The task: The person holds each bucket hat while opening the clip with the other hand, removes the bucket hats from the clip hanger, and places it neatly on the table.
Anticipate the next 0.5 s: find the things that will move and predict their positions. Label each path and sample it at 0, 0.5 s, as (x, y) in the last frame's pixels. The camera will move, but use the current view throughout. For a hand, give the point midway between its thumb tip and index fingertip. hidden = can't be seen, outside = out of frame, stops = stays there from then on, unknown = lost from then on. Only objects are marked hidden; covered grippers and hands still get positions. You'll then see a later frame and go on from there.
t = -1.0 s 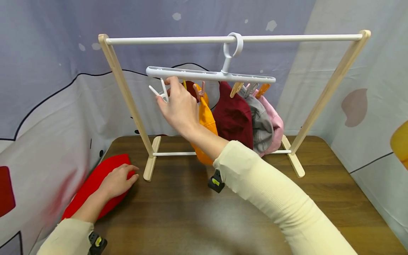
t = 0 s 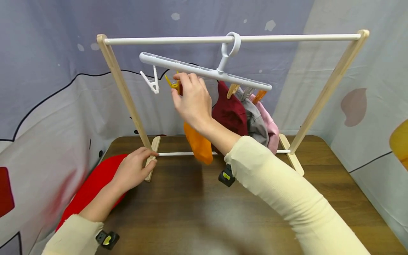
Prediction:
left hand: (158, 158) (174, 144)

